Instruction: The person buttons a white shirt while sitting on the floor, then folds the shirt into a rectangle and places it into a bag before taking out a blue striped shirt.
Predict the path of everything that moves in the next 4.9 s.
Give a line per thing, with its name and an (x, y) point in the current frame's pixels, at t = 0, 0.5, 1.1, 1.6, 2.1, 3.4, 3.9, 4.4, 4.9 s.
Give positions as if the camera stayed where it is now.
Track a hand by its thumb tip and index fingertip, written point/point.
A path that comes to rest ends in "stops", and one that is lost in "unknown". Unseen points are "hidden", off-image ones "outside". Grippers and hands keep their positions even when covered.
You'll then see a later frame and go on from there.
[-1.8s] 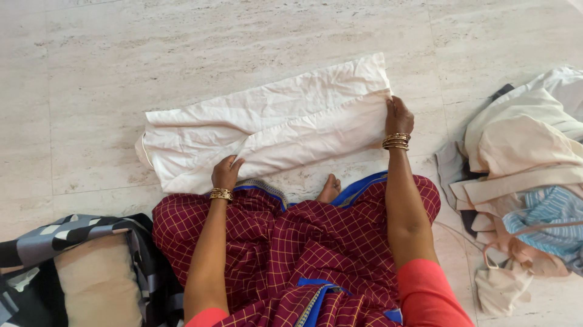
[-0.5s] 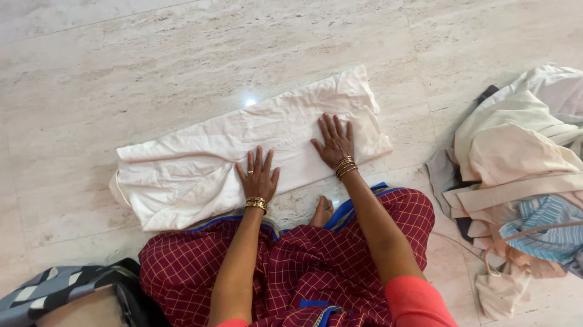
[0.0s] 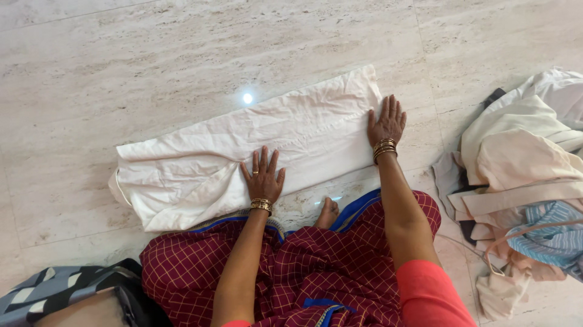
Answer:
white shirt: (253, 147) (250, 151) (249, 163) (223, 170) (224, 159) (238, 159) (245, 156) (228, 157) (218, 157)
left hand: (284, 169)/(276, 151) (279, 170)/(272, 153) (277, 152)/(299, 146) (245, 163)/(259, 153) (270, 160)/(252, 153) (310, 174)/(301, 153) (310, 171)/(302, 150) (276, 169)/(278, 148) (250, 173)/(247, 161)
right hand: (370, 110)/(387, 96) (359, 139)/(384, 130) (338, 153)/(353, 130) (294, 178)/(293, 160) (320, 162)/(331, 141) (278, 128)/(275, 109) (344, 118)/(351, 111) (292, 144)/(303, 123) (278, 154)/(282, 139)

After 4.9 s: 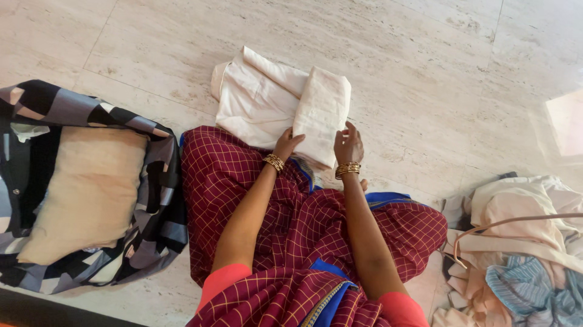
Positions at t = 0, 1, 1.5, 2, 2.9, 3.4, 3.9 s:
white shirt: (284, 107) (309, 117) (309, 117) (305, 124) stops
left hand: (303, 135)/(300, 127) (334, 148)/(335, 132) (338, 146)/(337, 131) (340, 143)/(339, 126) (307, 156)/(299, 137) (323, 148)/(317, 131) (319, 147)/(317, 130)
right hand: (337, 131)/(346, 121) (332, 135)/(335, 121) (333, 113)/(337, 100) (365, 140)/(376, 137) (333, 150)/(338, 135) (328, 138)/(336, 125) (352, 142)/(366, 138)

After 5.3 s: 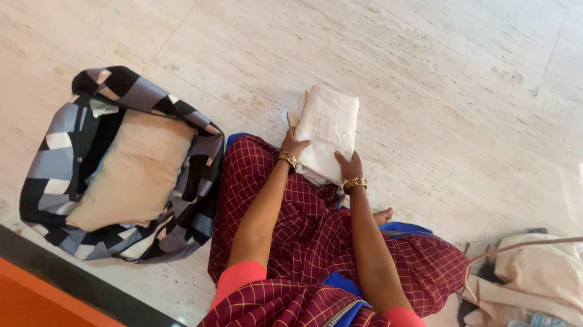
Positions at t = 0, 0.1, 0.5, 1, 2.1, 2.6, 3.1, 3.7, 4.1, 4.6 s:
white shirt: (325, 134) (333, 137) (347, 140) (346, 140) (368, 154) (368, 151) (370, 153) (376, 179) (364, 173) (368, 155)
left hand: (311, 142)/(294, 126) (318, 149)/(304, 132) (338, 155)/(339, 132) (340, 167)/(337, 151) (353, 158)/(356, 142) (344, 154)/(349, 135) (296, 183)/(286, 181) (358, 178)/(361, 163) (337, 174)/(339, 157) (352, 159)/(355, 140)
right hand: (338, 151)/(350, 148) (344, 158)/(353, 153) (365, 158)/(375, 147) (332, 129)/(332, 117) (357, 160)/(368, 146) (354, 148)/(364, 133) (362, 154)/(372, 142) (381, 188)/(391, 179) (376, 181)/(385, 171) (363, 157)/(371, 145)

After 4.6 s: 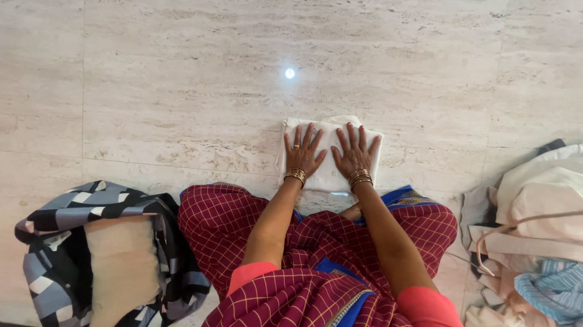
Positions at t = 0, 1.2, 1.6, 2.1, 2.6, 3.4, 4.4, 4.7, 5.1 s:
white shirt: (330, 153) (248, 175) (118, 265) (121, 274) (131, 265) (139, 259) stops
blue striped shirt: (551, 291) (551, 291) (551, 291) (551, 291) (551, 291) (551, 291) outside (372, 214) (332, 191)
left hand: (324, 152)/(320, 131) (208, 194)/(204, 183) (67, 290)/(60, 278) (88, 272)/(62, 275) (126, 250)/(98, 243) (261, 212)/(254, 203) (472, 230)/(472, 221) (466, 220)/(474, 222) (339, 200)/(347, 201)
right hand: (332, 148)/(338, 129) (281, 171)/(280, 155) (154, 266)/(159, 242) (180, 279)/(184, 264) (167, 290)/(139, 264) (290, 221)/(288, 211) (522, 223)/(559, 225) (346, 260)/(347, 229) (386, 224)/(399, 199)

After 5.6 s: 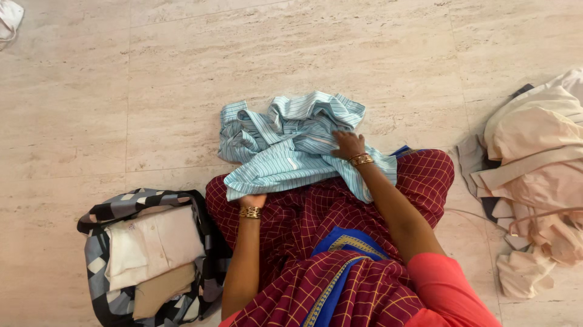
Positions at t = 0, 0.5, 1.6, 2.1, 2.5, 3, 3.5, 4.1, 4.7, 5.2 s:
blue striped shirt: (296, 147) (287, 154) (284, 151) (288, 148) (295, 90) (315, 91) (314, 90) (312, 88) (309, 98) (316, 90)
left hand: (245, 171)/(253, 175) (254, 170)/(243, 161) (295, 138)/(273, 121) (262, 108)/(256, 90) outside (316, 161)/(308, 155) (288, 163)/(287, 162) (294, 161)/(289, 161) (266, 162)/(268, 161) (298, 155)/(286, 150)
right hand: (330, 148)/(334, 134) (322, 139)/(328, 116) (309, 126)/(308, 116) (399, 98)/(398, 91) unknown

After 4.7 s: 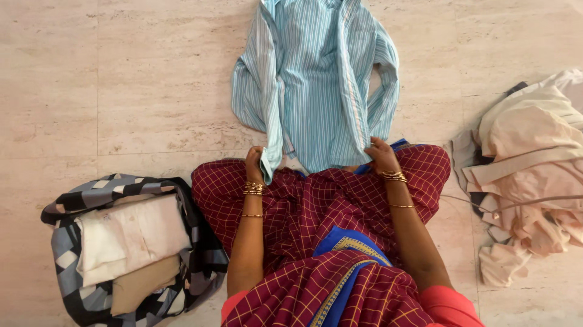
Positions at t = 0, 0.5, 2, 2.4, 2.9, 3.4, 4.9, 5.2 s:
blue striped shirt: (314, 84) (320, 75) (325, 79) (324, 91) (324, 102) (327, 101) (330, 93) (331, 101)
left hand: (262, 151)/(263, 150) (295, 144)/(282, 138) (327, 165)/(326, 157) (326, 175)/(320, 175) (335, 198)/(327, 197) (335, 199)/(330, 202) (336, 187)/(333, 182) (340, 189)/(337, 184)
right hand: (366, 148)/(365, 138) (362, 131)/(369, 134) (332, 165)/(336, 154) (337, 173)/(337, 165) (315, 82)/(316, 81) (301, 52)/(305, 48) (340, 162)/(344, 160) (335, 168)/(342, 163)

